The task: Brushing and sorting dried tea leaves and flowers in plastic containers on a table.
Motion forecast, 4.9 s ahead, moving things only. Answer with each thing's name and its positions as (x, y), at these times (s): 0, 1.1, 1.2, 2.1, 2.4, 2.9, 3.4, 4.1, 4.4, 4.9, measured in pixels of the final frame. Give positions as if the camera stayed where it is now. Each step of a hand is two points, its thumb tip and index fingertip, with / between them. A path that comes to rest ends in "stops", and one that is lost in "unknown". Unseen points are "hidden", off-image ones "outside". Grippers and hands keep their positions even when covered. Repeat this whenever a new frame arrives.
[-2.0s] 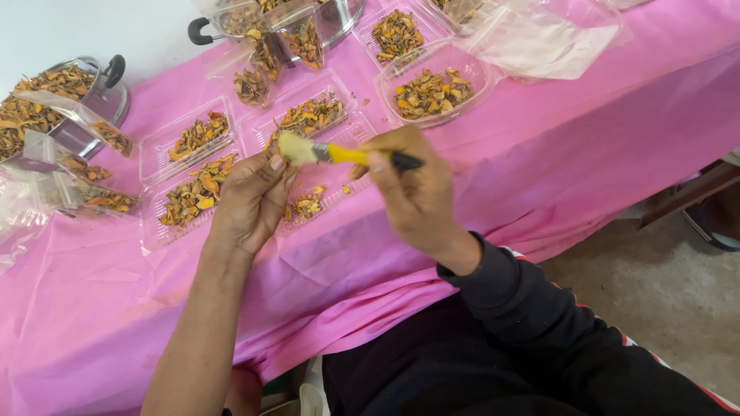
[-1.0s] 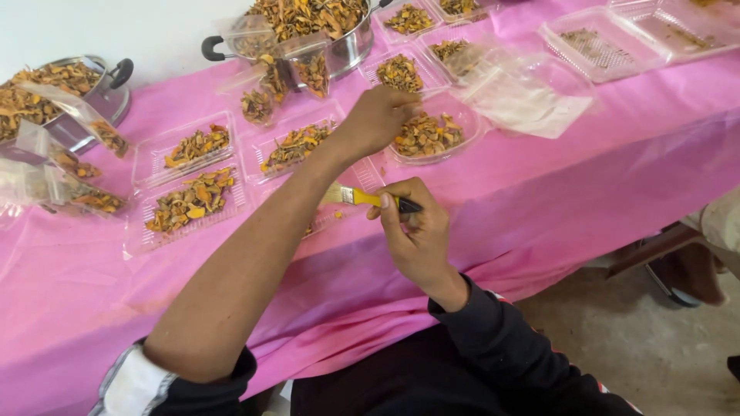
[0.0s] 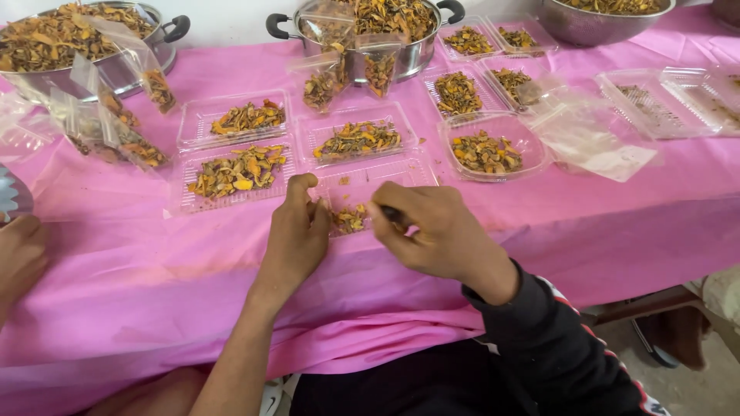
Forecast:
yellow-handled paintbrush: (386, 211) (352, 211) (368, 207) (394, 196) (400, 196) (404, 196) (403, 197) (408, 198) (410, 199) (418, 202)
left hand: (323, 209)/(319, 186) (305, 212)/(313, 191) (308, 212)/(315, 194) (329, 225)/(351, 203) (328, 222)/(348, 203) (319, 226)/(340, 208) (318, 227)/(327, 217) (320, 226)/(341, 202) (312, 232)/(324, 211) (328, 231)/(327, 219)
right hand: (369, 212)/(377, 221) (354, 214)/(343, 212) (381, 206)/(364, 208) (399, 195)/(391, 198) (407, 197)/(398, 196) (411, 199)/(402, 195) (411, 200)/(401, 196) (418, 201)/(410, 200) (414, 198)/(408, 203) (425, 199)/(420, 207)

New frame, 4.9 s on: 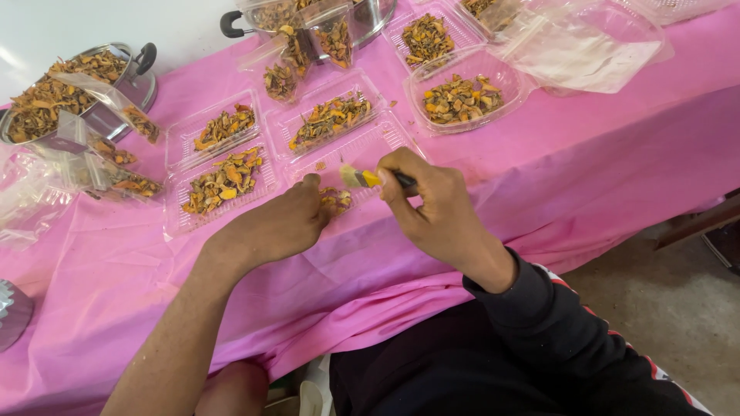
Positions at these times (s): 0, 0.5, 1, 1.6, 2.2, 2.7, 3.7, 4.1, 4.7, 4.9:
yellow-handled paintbrush: (373, 178) (374, 185) (377, 185) (391, 170) (378, 186) (376, 185) (382, 199) (394, 202) (406, 192) (406, 192)
bunch of dried tea pieces: (331, 201) (329, 206) (327, 205) (311, 172) (315, 175) (310, 165) (315, 165) (336, 93) (439, 67) hidden
left hand: (312, 223)/(312, 210) (317, 221)/(319, 212) (325, 216)/(317, 214) (308, 172)/(318, 175) (318, 176)/(327, 182) (314, 159)/(324, 165) (319, 160)/(329, 164) (347, 82)/(350, 95) (432, 71)/(454, 69) (448, 66)/(472, 37)
right hand: (380, 173)/(377, 183) (383, 173)/(377, 183) (387, 175)/(380, 185) (418, 162)/(402, 168) (406, 184)/(389, 190) (408, 182)/(385, 191) (406, 201)/(394, 208) (416, 209)/(402, 211) (430, 198)/(415, 194) (429, 197)/(416, 191)

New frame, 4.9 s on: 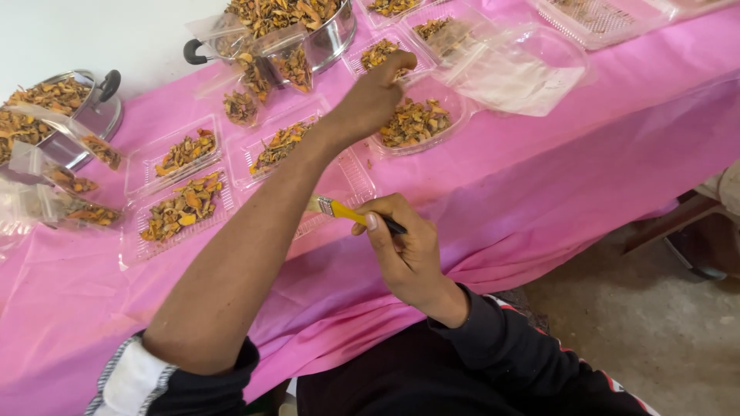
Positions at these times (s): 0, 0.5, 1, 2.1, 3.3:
yellow-handled paintbrush: (349, 214) (314, 227) (264, 243) (405, 199) (389, 232)
clear hinged container with dried leaves: (294, 170) (294, 170) (294, 170) (294, 170) (346, 251)
left hand: (395, 90)/(417, 62) (244, 220)/(251, 191) (249, 225)/(246, 206) (246, 230)/(244, 202) (260, 267)/(281, 249)
right hand: (371, 218)/(360, 212) (331, 228)/(324, 224) (284, 247)/(276, 247) (449, 201)/(427, 195) (422, 197)/(414, 205)

